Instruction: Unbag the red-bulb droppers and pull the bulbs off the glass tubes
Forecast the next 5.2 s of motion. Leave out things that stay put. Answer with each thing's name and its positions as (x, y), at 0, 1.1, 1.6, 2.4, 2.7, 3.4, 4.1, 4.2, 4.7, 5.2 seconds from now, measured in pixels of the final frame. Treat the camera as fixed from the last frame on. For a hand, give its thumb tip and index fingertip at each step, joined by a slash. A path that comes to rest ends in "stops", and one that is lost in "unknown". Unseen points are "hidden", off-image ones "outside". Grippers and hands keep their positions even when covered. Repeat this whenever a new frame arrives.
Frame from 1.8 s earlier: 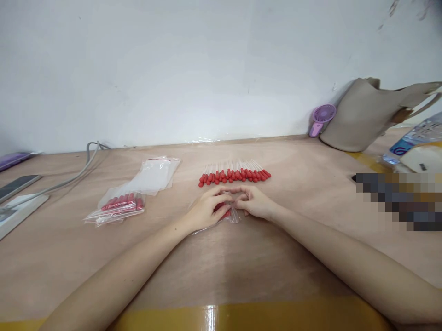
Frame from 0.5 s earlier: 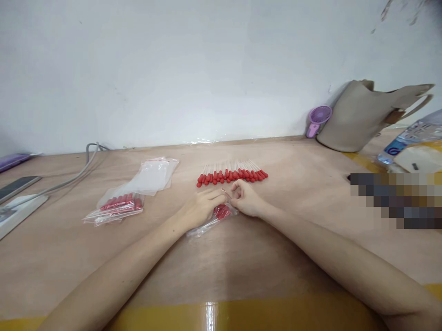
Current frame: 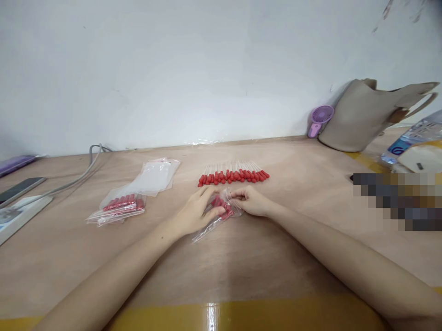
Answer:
small bunch of red-bulb droppers: hidden hidden hidden hidden (220, 209) (244, 189) (224, 172) (223, 173) (227, 171) hidden
left hand: (221, 208)/(223, 195) (219, 225)/(219, 194) (220, 225)/(219, 192) (207, 197)/(217, 196) (212, 202)/(217, 196) (207, 200)/(212, 196) (207, 200)/(209, 198) (208, 200)/(209, 199) (214, 202)/(216, 195) (218, 181)/(218, 170)
right hand: (228, 204)/(222, 202) (228, 222)/(227, 209) (224, 217)/(227, 209) (226, 215)/(219, 204) (223, 216)/(221, 207) (252, 185)/(248, 181) (223, 172)/(222, 174) (222, 174)/(222, 176) (227, 172)/(224, 172) (248, 166)/(243, 163)

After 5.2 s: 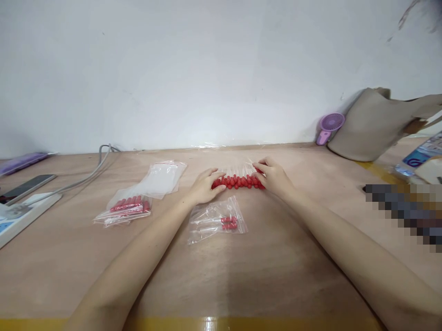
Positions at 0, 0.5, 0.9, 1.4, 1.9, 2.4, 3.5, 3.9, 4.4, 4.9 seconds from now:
clear zip bag of droppers: (218, 221) (218, 221) (218, 221) (218, 221) (225, 219) (223, 221) (221, 214) (221, 212) (221, 210) (208, 218)
small bunch of red-bulb droppers: (225, 223) (225, 223) (225, 223) (225, 223) (225, 223) (232, 224) (260, 171) (223, 177) (224, 181) hidden
left hand: (225, 186)/(225, 174) (217, 177)/(216, 172) (208, 175)/(207, 174) (208, 176)/(208, 175) (220, 218)/(226, 204) (224, 228)/(228, 204) (217, 230)/(222, 209) unknown
right hand: (257, 172)/(251, 168) (243, 181)/(243, 179) (267, 167)/(264, 164) (264, 179)/(263, 180) (251, 201)/(251, 202) (233, 234)/(233, 228) (268, 166)/(265, 160) (226, 174)/(217, 170) (223, 183)/(221, 178) (226, 236)/(217, 223)

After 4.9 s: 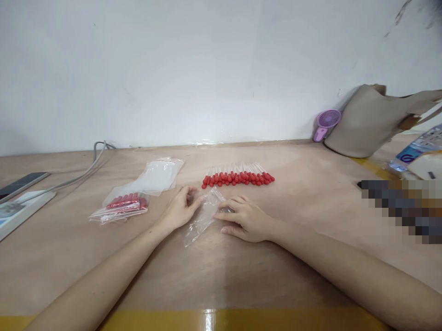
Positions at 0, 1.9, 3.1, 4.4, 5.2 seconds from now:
clear zip bag of droppers: (205, 214) (157, 178) stops
clear zip bag of droppers: hidden (169, 282) (223, 219) (233, 206) (234, 213)
clear zip bag of droppers: (124, 201) (185, 268) (211, 200) (309, 194) (309, 194)
clear zip bag of droppers: hidden (179, 277) (211, 201) (310, 196) (310, 196)
left hand: (203, 197)/(198, 192) (158, 300)/(181, 275) (193, 200)/(197, 197) (219, 201)/(215, 189) (230, 212)/(225, 203)
right hand: (223, 231)/(214, 219) (230, 218)/(224, 210) (234, 226)/(225, 201) (226, 213)/(224, 201) (224, 204)/(225, 206)

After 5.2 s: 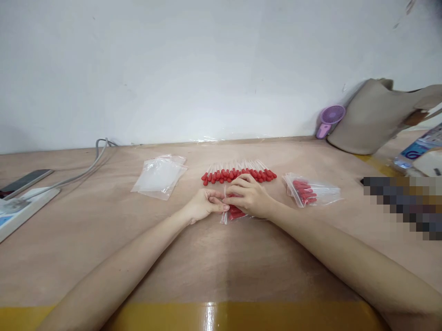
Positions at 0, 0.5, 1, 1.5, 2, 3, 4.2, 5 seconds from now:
small bunch of red-bulb droppers: hidden hidden hidden hidden hidden hidden (222, 196) (193, 172)
left hand: (232, 209)/(227, 200) (230, 204)/(227, 199) (223, 204)/(226, 197) (227, 203)/(231, 209) (227, 208)/(229, 213) (227, 207)/(233, 201) (225, 203)/(227, 198) (192, 177)/(195, 175)
right hand: (226, 201)/(226, 203) (230, 199)/(229, 201) (231, 204)/(225, 203) (233, 201)/(231, 204) (232, 201)/(230, 207) (246, 217)/(237, 207) (245, 211)/(237, 202) (246, 211)/(238, 204)

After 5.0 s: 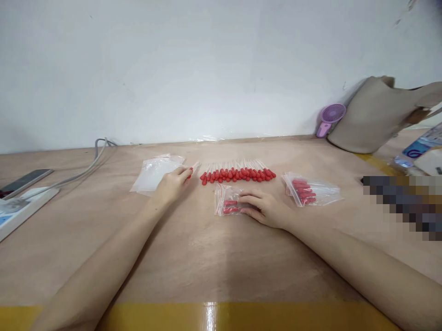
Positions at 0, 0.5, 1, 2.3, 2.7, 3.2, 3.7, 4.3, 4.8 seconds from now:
clear zip bag of droppers: (231, 201) (232, 201) (234, 201) (232, 200) (233, 201) (233, 201) (233, 204) (234, 209) (244, 206)
clear zip bag of droppers: (311, 190) (311, 190) (311, 190) (311, 190) (311, 190) (311, 190) (311, 190) (311, 190) (327, 192)
small bunch of red-bulb droppers: (191, 171) (198, 177) (200, 176) hidden hidden hidden hidden hidden hidden
small bunch of red-bulb droppers: (231, 207) (231, 207) (231, 206) (186, 182) (194, 157) (208, 175) hidden hidden hidden
left hand: (191, 177)/(194, 175) (203, 184)/(201, 174) (226, 206)/(231, 202) (178, 181)/(182, 175) (191, 164)/(193, 159) (207, 178)/(213, 175) (220, 199)/(226, 191) (224, 222)/(230, 197) (232, 201)/(226, 195)
right hand: (244, 210)/(236, 203) (244, 210)/(237, 204) (244, 210)/(236, 202) (245, 209)/(239, 203) (245, 209)/(239, 203) (245, 209)/(238, 203) (243, 213)/(236, 203) (248, 228)/(234, 204) (277, 186)/(284, 185)

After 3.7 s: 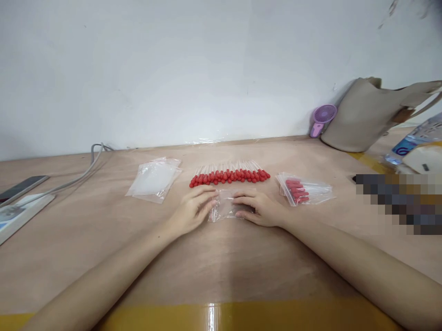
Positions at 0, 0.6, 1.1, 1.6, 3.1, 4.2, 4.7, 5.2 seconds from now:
clear zip bag of droppers: (227, 205) (228, 210) (239, 207) (157, 170) (151, 177) stops
clear zip bag of droppers: (304, 190) (304, 190) (319, 191) hidden (204, 224) stops
left hand: (215, 201)/(221, 193) (220, 223)/(225, 199) (228, 203)/(222, 197) (150, 170)/(141, 168) (217, 204)/(225, 202) (218, 205)/(224, 206) stops
right hand: (238, 214)/(231, 205) (243, 229)/(230, 205) (271, 186)/(278, 185) unknown

